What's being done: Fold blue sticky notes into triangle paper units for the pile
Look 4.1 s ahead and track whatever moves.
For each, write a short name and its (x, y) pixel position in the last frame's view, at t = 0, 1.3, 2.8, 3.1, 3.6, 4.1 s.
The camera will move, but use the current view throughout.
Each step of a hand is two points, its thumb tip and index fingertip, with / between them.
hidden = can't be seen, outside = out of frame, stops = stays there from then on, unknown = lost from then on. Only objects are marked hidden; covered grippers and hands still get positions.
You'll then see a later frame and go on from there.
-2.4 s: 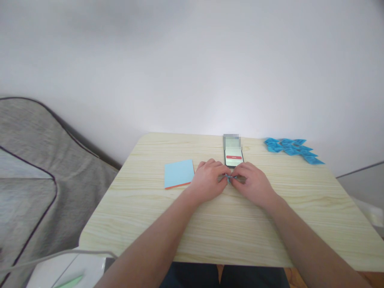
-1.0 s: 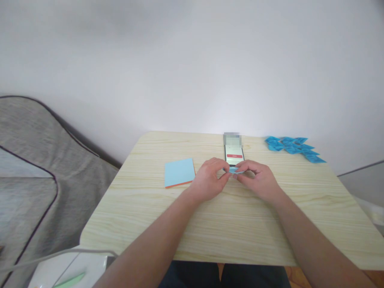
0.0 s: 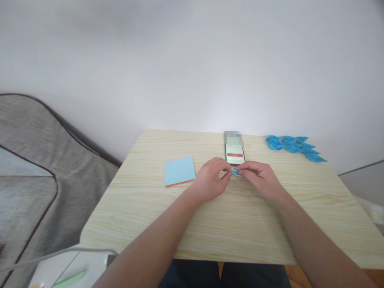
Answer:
left hand: (230, 173)/(232, 174) (231, 170)/(228, 168) (231, 166)/(230, 165) (230, 164)/(230, 167) stops
right hand: (239, 171)/(234, 171) (237, 169)/(236, 169) (242, 165)/(240, 171) (244, 163)/(239, 171) (244, 165)/(238, 169) (237, 172)/(235, 170)

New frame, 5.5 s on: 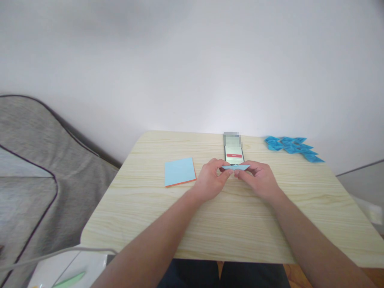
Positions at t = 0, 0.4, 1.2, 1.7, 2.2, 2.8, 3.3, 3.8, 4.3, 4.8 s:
light blue folded paper unit: (236, 167) (239, 167) (234, 174) (233, 175) (234, 178) (236, 175) (243, 178) (295, 153) stops
left hand: (231, 171)/(232, 170) (229, 169)/(229, 169) (228, 174)/(229, 174) (226, 178)/(234, 174) (226, 179)/(233, 178) (226, 179)/(232, 180) (230, 179)/(240, 178) (231, 172)/(237, 170) (188, 182)/(188, 169) (182, 179)/(182, 175)
right hand: (236, 171)/(235, 171) (238, 171)/(236, 169) (241, 174)/(238, 174) (241, 176)/(237, 177) (239, 179)/(236, 178) (239, 178)/(235, 176) (251, 178)/(246, 179) (307, 153)/(302, 153) (310, 151)/(307, 150) (274, 164)/(271, 163)

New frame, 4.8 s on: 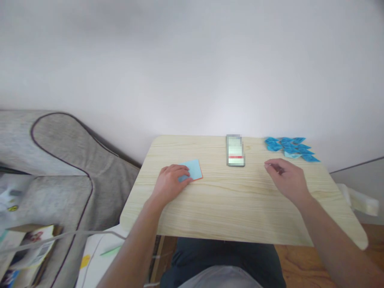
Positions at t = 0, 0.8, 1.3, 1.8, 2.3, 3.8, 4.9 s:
light blue sticky note sheet: (190, 170) (189, 171) (190, 171) (190, 171) (193, 169) (234, 196) (238, 196)
left hand: (191, 179)/(191, 175) (188, 178)/(182, 163) (180, 171)/(183, 169) (182, 170)/(181, 164) (194, 168)/(193, 171) (235, 210)/(235, 212) (232, 208)/(234, 202)
right hand: (268, 166)/(267, 165) (199, 180)/(199, 174) (198, 180)/(198, 174) (200, 170)/(201, 171) (194, 176)/(194, 172) (247, 211)/(242, 203) (246, 201)/(246, 198)

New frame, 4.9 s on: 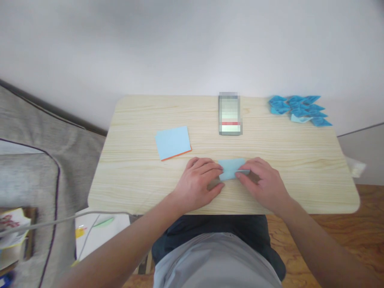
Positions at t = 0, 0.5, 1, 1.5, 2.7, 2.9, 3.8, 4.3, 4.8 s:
left hand: (222, 184)/(225, 177) (218, 180)/(223, 171) (216, 179)/(224, 170) (215, 178)/(223, 170) (218, 178)/(224, 171) stops
right hand: (240, 175)/(239, 172) (235, 165)/(237, 163) (234, 165)/(236, 164) (234, 166)/(235, 164) (239, 165)/(244, 153) (240, 164)/(243, 153) (239, 163)/(239, 155) (238, 163)/(239, 157) (238, 164)/(244, 154)

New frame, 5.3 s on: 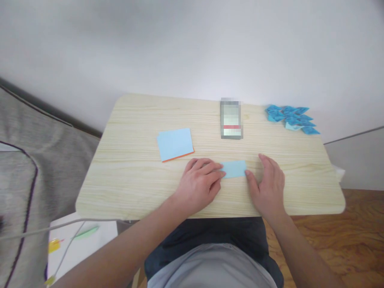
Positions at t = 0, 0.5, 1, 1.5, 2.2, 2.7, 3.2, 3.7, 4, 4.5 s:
light blue sticky note sheet: (232, 169) (234, 170) (235, 171) (235, 171) (246, 165) (241, 178) (242, 174) (252, 181) (255, 185) (264, 196)
left hand: (219, 180)/(227, 177) (221, 182)/(226, 175) (221, 180)/(228, 173) (227, 180)/(227, 174) (236, 171)/(235, 172) (238, 168)/(234, 167) (239, 174)/(228, 146) (246, 181)/(237, 168) (255, 194)/(244, 205) (262, 199)/(256, 200)
right hand: (248, 172)/(260, 156) (235, 177)/(244, 161) (236, 178)/(241, 163) (240, 180)/(240, 168) (251, 165)/(249, 160) (246, 172)/(243, 156) (247, 174)/(243, 167) (262, 196)/(257, 190) (264, 199)/(263, 195) (273, 199)/(270, 194)

